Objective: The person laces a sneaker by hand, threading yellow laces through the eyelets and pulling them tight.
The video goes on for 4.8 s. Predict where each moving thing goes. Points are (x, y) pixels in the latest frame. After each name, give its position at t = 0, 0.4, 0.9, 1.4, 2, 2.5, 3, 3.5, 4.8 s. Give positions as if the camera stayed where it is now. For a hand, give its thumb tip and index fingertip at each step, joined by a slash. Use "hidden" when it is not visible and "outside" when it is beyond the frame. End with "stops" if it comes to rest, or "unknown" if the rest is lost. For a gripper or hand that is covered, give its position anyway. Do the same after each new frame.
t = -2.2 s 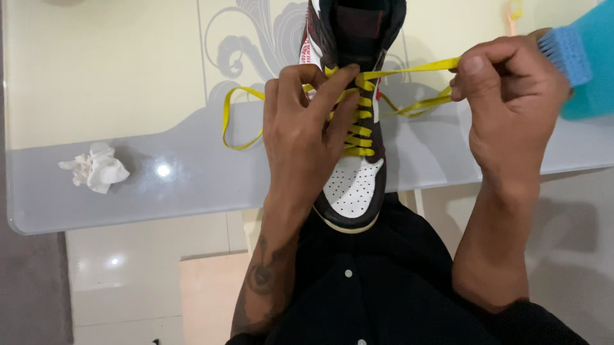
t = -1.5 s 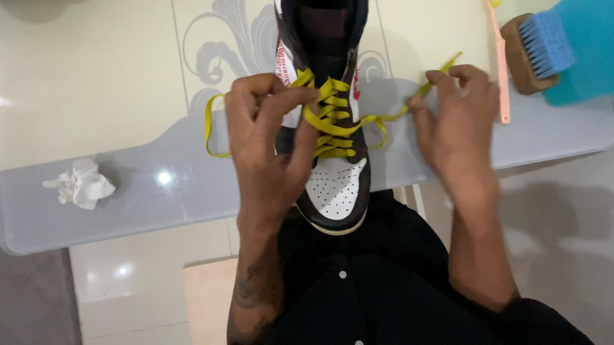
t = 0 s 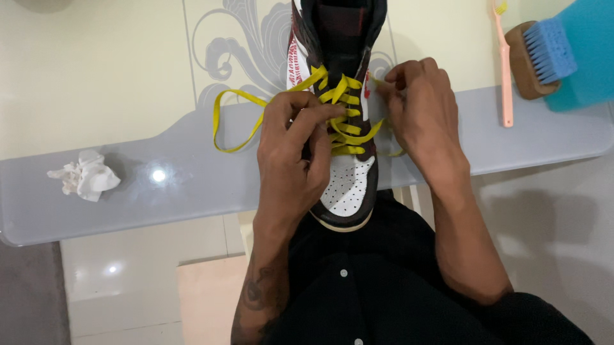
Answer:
black and white high-top sneaker: (339, 107) (336, 105) (340, 100) (342, 104) (345, 97) (351, 95) (350, 95) stops
yellow shoelace: (345, 111) (344, 109) (347, 101) (357, 113) (359, 109) (360, 108) (366, 108) (369, 110) (359, 110)
left hand: (318, 121)/(339, 108) (326, 118)/(336, 101) (361, 109)/(366, 96) (345, 76)/(347, 68) (348, 70)/(351, 68) (323, 67)/(351, 64) (318, 66)/(349, 62) (321, 68)/(351, 71) (347, 69)/(349, 66)
right hand: (393, 90)/(392, 81) (409, 75)/(404, 86) (377, 107)/(375, 107) (373, 39)/(382, 50) (401, 46)/(386, 34) (400, 46)/(386, 48) (398, 48)/(391, 66) (399, 47)/(389, 61) (388, 55)/(392, 74)

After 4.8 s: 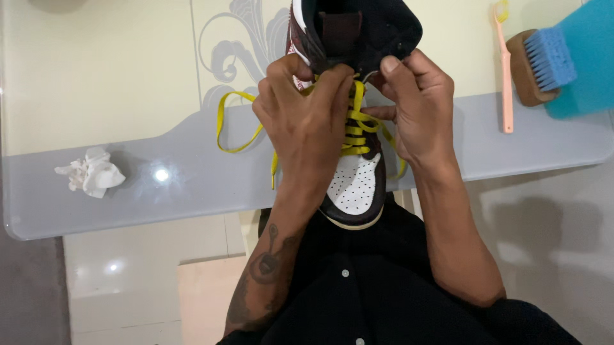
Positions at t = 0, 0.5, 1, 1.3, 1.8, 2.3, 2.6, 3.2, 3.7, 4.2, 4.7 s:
yellow shoelace: (357, 113) (358, 112) (364, 109) (355, 110) (359, 112) (361, 111) (357, 112) (360, 111) (350, 102) (356, 105) (360, 108)
left hand: (346, 73)/(347, 71) (336, 57)/(347, 65) (330, 58)/(349, 68) (348, 62)/(351, 69) (343, 63)/(350, 66) (327, 69)/(348, 73) (344, 63)/(348, 64) (335, 96)/(351, 65) (364, 85)/(340, 66) (340, 83)/(345, 61) (333, 72)/(347, 66)
right hand: (386, 61)/(390, 79) (385, 61)/(388, 84) (383, 60)/(382, 78) (381, 61)/(379, 81) (383, 60)/(376, 73) (382, 60)/(389, 90) (382, 60)/(394, 92) (386, 72)/(376, 60) (379, 74)/(368, 61) (386, 49)/(385, 73) (391, 52)/(392, 77)

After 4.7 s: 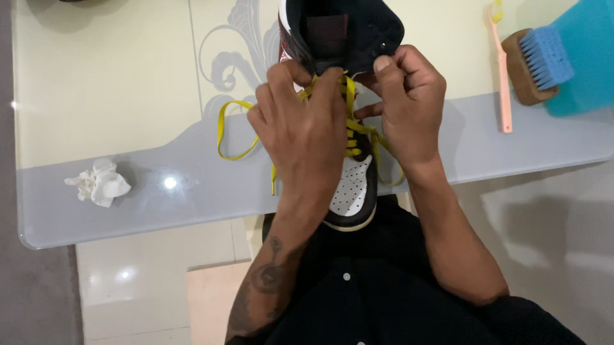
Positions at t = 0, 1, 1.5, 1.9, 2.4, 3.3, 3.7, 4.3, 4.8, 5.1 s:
black and white high-top sneaker: (337, 103) (340, 104) (336, 104) (333, 100) (334, 101) (324, 106) stops
yellow shoelace: (352, 115) (357, 114) (358, 114) (360, 114) (351, 110) (338, 110) stops
left hand: (325, 80)/(337, 75) (336, 92)/(345, 69) (350, 93)/(346, 64) (342, 82)/(335, 63) (338, 95)/(332, 67) (317, 107)/(313, 76) stops
right hand: (381, 59)/(384, 83) (384, 60)/(384, 83) (380, 64)/(371, 81) (381, 63)/(368, 49) (368, 57)/(369, 60) (428, 56)/(422, 54) (397, 49)/(393, 53) (394, 45)/(390, 51) (358, 70)/(359, 62) (385, 48)/(386, 49)

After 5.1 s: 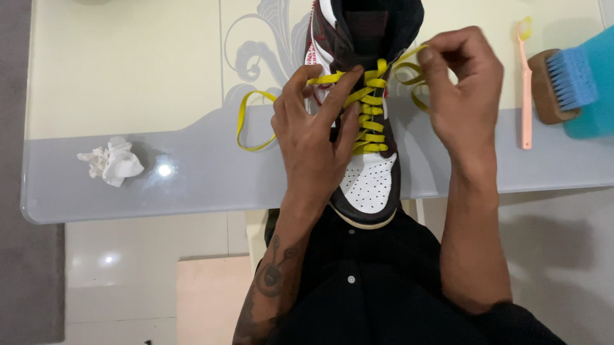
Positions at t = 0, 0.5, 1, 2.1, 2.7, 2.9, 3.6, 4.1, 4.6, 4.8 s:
black and white high-top sneaker: (363, 103) (362, 103) (363, 102) (354, 86) (359, 128) (358, 131) (356, 133) (356, 132) (359, 132) (363, 133)
yellow shoelace: (371, 107) (371, 107) (378, 107) (369, 96) (368, 138) (365, 143) (366, 144) (368, 145) (370, 143) (375, 150)
left hand: (353, 106)/(355, 72) (353, 105)/(356, 70) (357, 69)/(367, 74) (346, 66)/(351, 57) (353, 100)/(362, 112) (347, 104)/(363, 114) (360, 108)/(361, 110) (339, 101)/(351, 116) (355, 101)/(360, 111) (376, 97)/(372, 115)
right hand: (426, 51)/(428, 52) (430, 82)/(430, 57) (398, 65)/(396, 63) (379, 59)/(374, 68) (399, 107)/(384, 134) (394, 113)/(391, 125) (402, 106)/(397, 112) (405, 106)/(412, 95) (422, 90)/(431, 86) (424, 89)/(435, 88)

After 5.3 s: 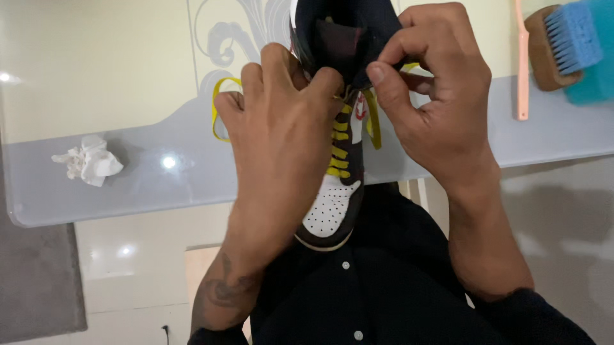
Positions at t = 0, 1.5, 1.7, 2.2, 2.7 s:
left hand: (328, 93)/(325, 100) (312, 85)/(322, 105) (304, 85)/(317, 101) (293, 85)/(312, 101) (313, 80)/(317, 98)
right hand: (379, 59)/(387, 63) (383, 74)/(404, 72) (379, 72)/(398, 74) (380, 69)/(366, 35) (396, 70)/(386, 79)

